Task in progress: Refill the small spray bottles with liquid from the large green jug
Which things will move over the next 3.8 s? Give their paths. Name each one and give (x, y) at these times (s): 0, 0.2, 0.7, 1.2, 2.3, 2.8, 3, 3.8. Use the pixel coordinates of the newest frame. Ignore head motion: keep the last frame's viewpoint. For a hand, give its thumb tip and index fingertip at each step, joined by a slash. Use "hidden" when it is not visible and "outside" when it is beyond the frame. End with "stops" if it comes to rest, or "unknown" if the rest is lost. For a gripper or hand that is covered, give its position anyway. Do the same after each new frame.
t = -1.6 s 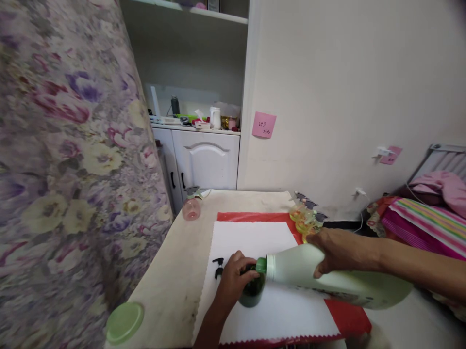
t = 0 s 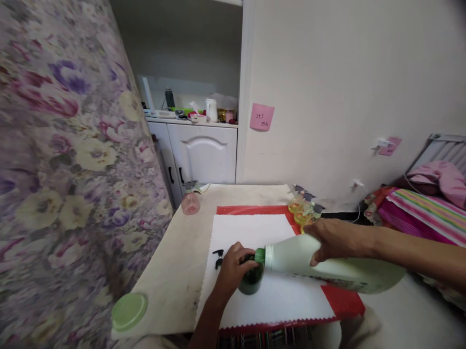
large light green jug: (329, 262) (330, 262) (329, 261) (330, 261) (329, 264) (332, 279) (333, 269) (266, 222)
right hand: (315, 265)/(315, 245) (314, 264)/(314, 245) (314, 265)/(314, 244) (314, 265)/(314, 245) (315, 264)/(315, 247) (319, 274)/(321, 261) (326, 259)/(325, 251) (273, 223)/(277, 225)

